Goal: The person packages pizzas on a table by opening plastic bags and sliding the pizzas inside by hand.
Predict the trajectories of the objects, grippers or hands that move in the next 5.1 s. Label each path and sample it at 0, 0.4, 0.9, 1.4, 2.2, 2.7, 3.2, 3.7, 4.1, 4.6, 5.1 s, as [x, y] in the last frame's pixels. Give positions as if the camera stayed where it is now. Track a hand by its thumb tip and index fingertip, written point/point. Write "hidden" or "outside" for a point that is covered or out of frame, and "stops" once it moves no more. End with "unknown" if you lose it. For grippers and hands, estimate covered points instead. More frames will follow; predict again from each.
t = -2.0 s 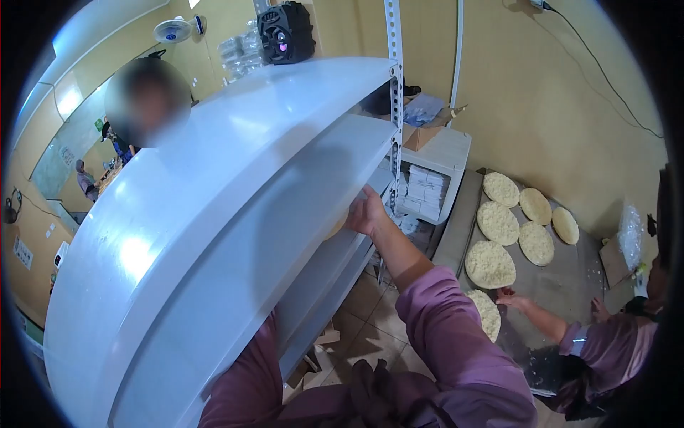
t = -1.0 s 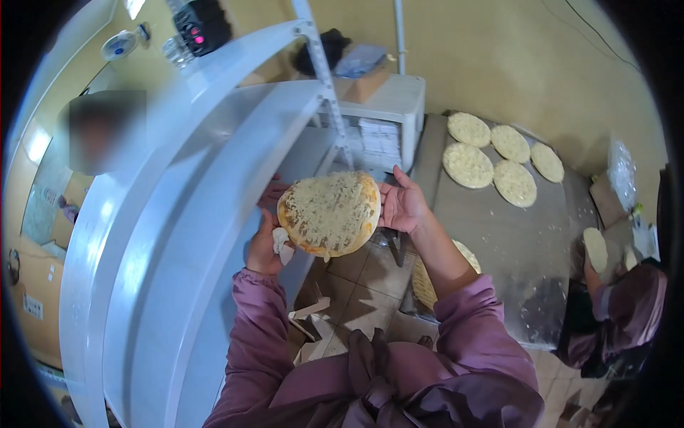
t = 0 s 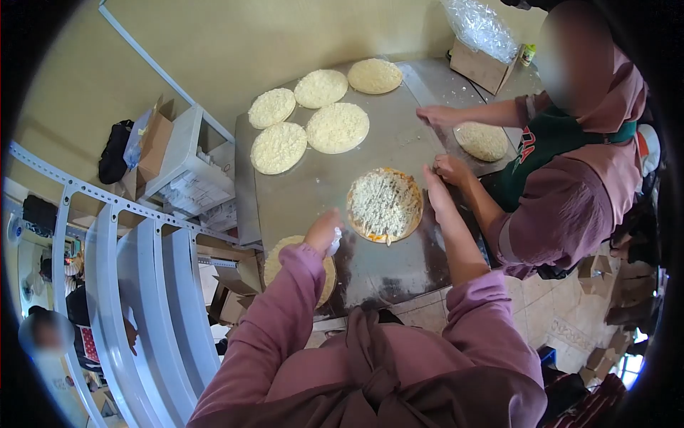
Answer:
crumpled white tissue: [335, 240] [312, 302] [286, 347] [341, 315] [319, 326] [353, 283] [468, 278] [583, 288] [620, 265] [625, 231] [629, 197]
left hand: [334, 207]/[337, 207] [299, 273]/[313, 262] [272, 324]/[291, 320] [318, 294]/[340, 287] [296, 306]/[315, 297] [350, 258]/[369, 259] [484, 259]/[492, 264] [592, 268]/[594, 277] [614, 256]/[617, 253] [624, 232]/[625, 228] [624, 201]/[626, 200]
right hand: [427, 167]/[421, 173] [419, 224]/[416, 216] [428, 256]/[436, 246] [433, 180]/[431, 181] [425, 181]/[424, 176] [570, 337]/[582, 306] unknown

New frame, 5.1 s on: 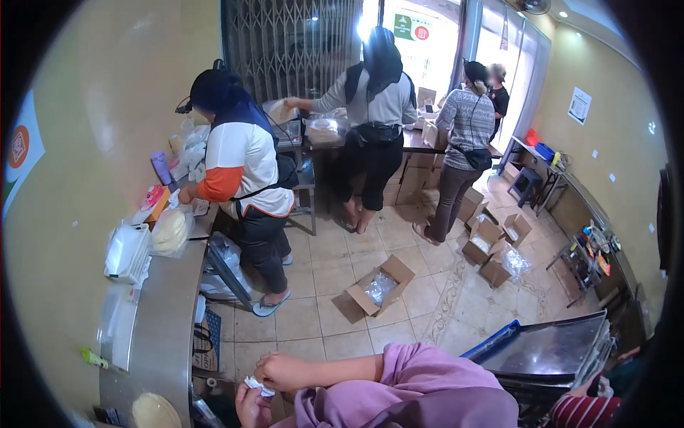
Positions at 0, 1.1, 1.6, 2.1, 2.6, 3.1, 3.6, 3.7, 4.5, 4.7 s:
crumpled white tissue: [258, 385] [168, 322] [162, 301] [166, 347] [165, 375] [147, 368] [165, 364] [157, 366] [108, 356] [108, 356]
left hand: [265, 392]/[264, 387] [164, 317]/[163, 310] [151, 278]/[151, 277] [140, 330]/[142, 327] [145, 371]/[141, 365] [127, 363]/[122, 361] [145, 354]/[145, 361] [150, 358]/[151, 364] [150, 358]/[151, 358] [148, 353]/[148, 353]
right hand: [267, 384]/[267, 382] [161, 295]/[160, 295] [146, 266]/[150, 265] [137, 313]/[133, 316] [129, 356]/[116, 349] [101, 304]/[99, 331] [139, 345]/[137, 346] [136, 346]/[134, 347] [135, 265]/[133, 259] [139, 261]/[144, 259]

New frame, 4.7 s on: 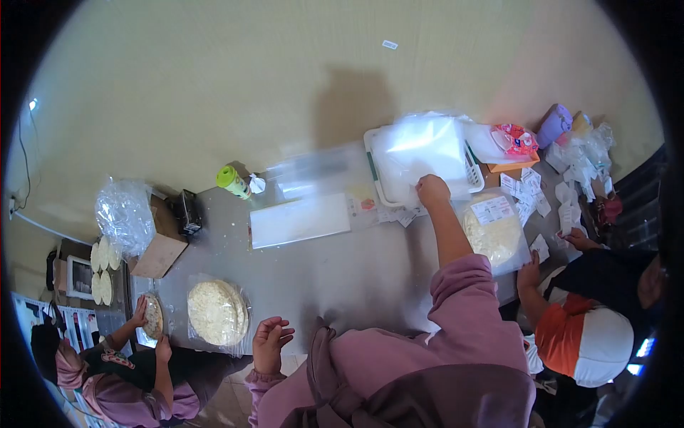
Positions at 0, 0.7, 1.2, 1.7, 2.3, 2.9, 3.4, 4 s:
pizza with cheese and dark toppings: [152, 317] [152, 317] [152, 317] [152, 317] [152, 317] [152, 317] [152, 317] [219, 297]
clear plastic bag: [421, 154] [292, 349] [231, 397] outside outside [270, 403] [273, 397] [270, 409]
left hand: [278, 327]/[279, 320] [278, 355]/[277, 326] [229, 415]/[234, 414] outside outside [275, 423]/[265, 407] [276, 425]/[262, 407] outside/[263, 420]
right hand: [417, 187]/[423, 189] [307, 351]/[308, 356] [234, 305]/[238, 302] outside [234, 418]/[221, 414] [272, 403]/[259, 385] [239, 335]/[235, 327] [205, 314]/[215, 300]

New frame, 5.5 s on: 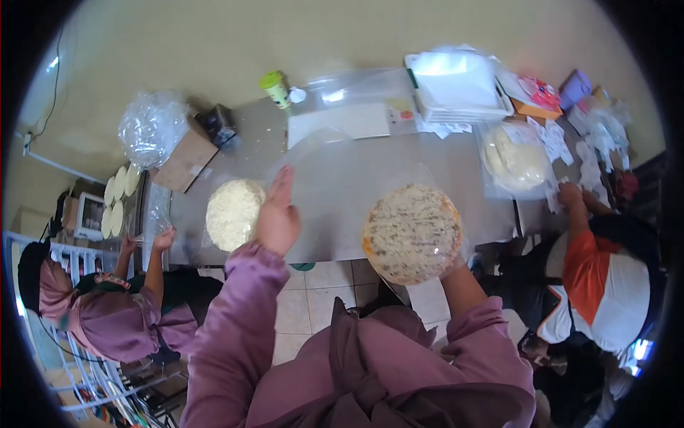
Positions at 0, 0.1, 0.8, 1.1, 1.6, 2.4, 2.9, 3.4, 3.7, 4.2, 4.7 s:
pizza with cheese and dark toppings: hidden hidden hidden [402, 215] [390, 198] [366, 213] [516, 146] [567, 157] [567, 162] stops
clear plastic bag: [318, 166] [341, 173] [352, 182] [358, 187] [370, 197] [360, 208] [510, 147] [566, 157] stops
left hand: [286, 209]/[290, 170] [324, 195]/[331, 162] [329, 218]/[357, 194] [341, 216]/[354, 199] [372, 242]/[367, 241] [377, 285]/[374, 281] [426, 226]/[429, 220] [405, 203]/[404, 201] [406, 191]/[405, 191] [396, 194]/[397, 192] [384, 207]/[385, 203]

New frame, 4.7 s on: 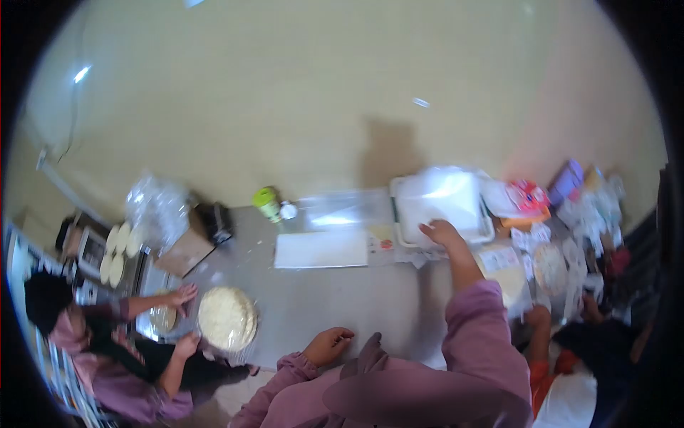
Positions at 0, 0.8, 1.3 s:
clear plastic bag: [440, 199] [347, 251] [314, 391]
left hand: [349, 341]/[351, 336] [284, 390]/[287, 383] [267, 394]/[276, 389]
right hand: [422, 229]/[432, 228] [366, 292]/[366, 290] [334, 421]/[334, 414]

